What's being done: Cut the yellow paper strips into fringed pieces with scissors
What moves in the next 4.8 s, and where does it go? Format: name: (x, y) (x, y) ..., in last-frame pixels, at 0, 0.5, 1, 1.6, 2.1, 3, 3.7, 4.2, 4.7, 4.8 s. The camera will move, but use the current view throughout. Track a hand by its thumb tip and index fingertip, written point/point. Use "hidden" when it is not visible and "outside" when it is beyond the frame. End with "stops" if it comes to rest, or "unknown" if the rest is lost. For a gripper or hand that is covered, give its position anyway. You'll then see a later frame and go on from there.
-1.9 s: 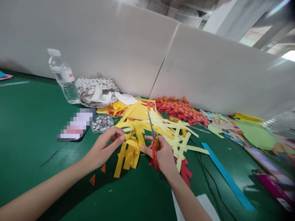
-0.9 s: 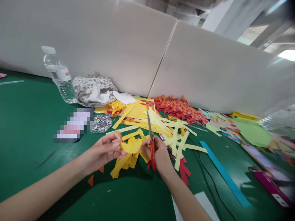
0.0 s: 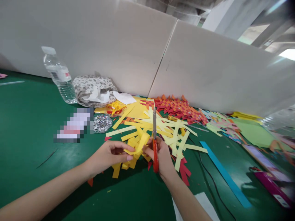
red-handled scissors: (154, 138) (152, 139) (153, 139) (157, 137) (151, 140) (155, 139) (153, 140) (164, 136) (166, 133) (167, 133)
yellow paper strip: (141, 145) (138, 143) (141, 147) (139, 147) (137, 150) (140, 147) (139, 147) (143, 153) (138, 147) (138, 146)
left hand: (133, 159)/(135, 152) (134, 153)/(131, 153) (135, 156)/(128, 157) (134, 158)/(126, 153) (135, 163)/(128, 151) (136, 163)/(128, 153) (136, 160)/(123, 154) (135, 166)/(124, 159) (129, 153)/(117, 146) (127, 149)/(116, 144)
right hand: (139, 147)/(148, 144) (137, 150)/(147, 146) (136, 150)/(147, 145) (138, 149)/(150, 146) (135, 153)/(147, 147) (136, 151)/(148, 147) (136, 151)/(148, 148) (146, 142)/(156, 142) (150, 138)/(159, 138) (150, 138)/(159, 138)

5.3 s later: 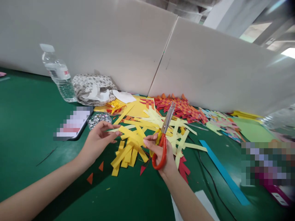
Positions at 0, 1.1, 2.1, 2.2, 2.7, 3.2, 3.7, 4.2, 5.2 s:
red-handled scissors: (163, 133) (149, 140) (148, 141) (148, 141) (149, 141) (149, 140) (149, 140) (150, 140) (147, 141)
yellow paper strip: (132, 135) (126, 137) (127, 137) (127, 137) (127, 138) (127, 137) (127, 137) (129, 137) (126, 138)
left hand: (122, 132)/(114, 131) (131, 147)/(127, 148) (131, 147)/(127, 147) (131, 147)/(127, 146) (130, 146)/(127, 145) (128, 144)/(125, 139) (129, 144)/(125, 138) (128, 145)/(125, 139) (129, 144)/(126, 144)
right hand: (145, 141)/(155, 140) (131, 154)/(143, 148) (130, 155)/(142, 148) (130, 155)/(142, 149) (130, 154)/(143, 149) (130, 154)/(143, 149) (130, 154)/(143, 149) (131, 153)/(144, 149) (128, 156)/(141, 150)

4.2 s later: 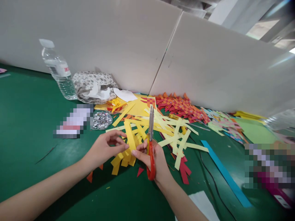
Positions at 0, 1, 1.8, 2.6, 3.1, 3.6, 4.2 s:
red-handled scissors: (151, 139) (147, 141) (148, 141) (147, 141) stops
yellow paper strip: (130, 136) (126, 137) (126, 138) (126, 140) stops
left hand: (129, 145)/(126, 138) (130, 143)/(126, 143) (129, 144)/(126, 143) (126, 139)/(123, 140) (124, 134)/(122, 136) (121, 130)/(119, 132) (120, 130)/(118, 132)

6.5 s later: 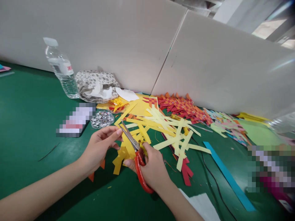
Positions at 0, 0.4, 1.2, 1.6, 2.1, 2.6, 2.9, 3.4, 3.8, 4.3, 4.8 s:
red-handled scissors: (138, 149) (138, 148) (145, 143) (150, 145) (149, 144) (148, 145) (147, 145) (146, 143) (141, 147) (145, 144) (145, 143)
yellow paper strip: (128, 143) (128, 142) (129, 150) (130, 148) (129, 148) (129, 147) (128, 146) (128, 146) (128, 146) (129, 145) (133, 148)
left hand: (123, 131)/(122, 132) (122, 130)/(122, 132) (126, 135)/(125, 138) (126, 135)/(125, 138) (126, 135)/(126, 137) (125, 134)/(124, 137) (125, 132)/(122, 136) (125, 132)/(122, 137) (126, 134)/(123, 138) (125, 134)/(124, 137) (130, 145)/(130, 142)
right hand: (128, 161)/(143, 158) (130, 159)/(144, 159) (133, 154)/(145, 154) (131, 157)/(144, 152) (131, 157)/(144, 151) (130, 160)/(143, 152) (128, 161)/(142, 152) (128, 164)/(141, 151) (125, 170)/(139, 155) (127, 169)/(141, 153) (127, 168)/(141, 153)

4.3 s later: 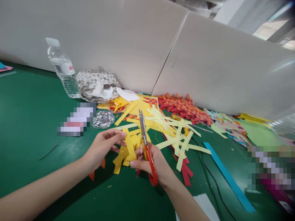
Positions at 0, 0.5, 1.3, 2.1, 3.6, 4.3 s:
red-handled scissors: (146, 144) (146, 143) (140, 146) (138, 148) (138, 148) (145, 144)
yellow paper strip: (130, 145) (134, 147) (126, 137) stops
left hand: (126, 134)/(124, 137) (131, 144)/(130, 142) (125, 132)/(122, 133) (124, 133)/(122, 134) (127, 136)/(125, 139) (126, 133)/(123, 134)
right hand: (128, 169)/(141, 153) (128, 168)/(141, 153) (130, 160)/(143, 154) (129, 160)/(144, 157) (129, 160)/(146, 160) (131, 154)/(142, 150)

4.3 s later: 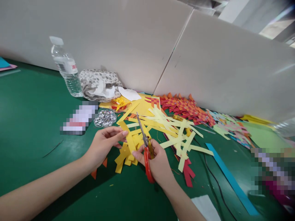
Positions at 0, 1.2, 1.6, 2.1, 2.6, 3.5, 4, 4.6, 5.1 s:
red-handled scissors: (147, 144) (142, 146) stops
yellow paper strip: (129, 138) (123, 128) (123, 128) (122, 127) (121, 127) (125, 134) stops
left hand: (128, 133)/(125, 133) (127, 133)/(122, 134) (127, 134)/(123, 134) (127, 133)/(125, 132) (126, 132)/(124, 134) (130, 139)/(129, 139) (128, 134)/(126, 136) (130, 138)/(128, 140) (129, 137)/(128, 139)
right hand: (133, 154)/(143, 150) (136, 157)/(146, 153) (135, 158)/(147, 155) (135, 158)/(149, 157) (135, 157)/(148, 158) (133, 158)/(147, 157) (135, 158)/(147, 155) (133, 159)/(148, 158) (134, 158)/(147, 158)

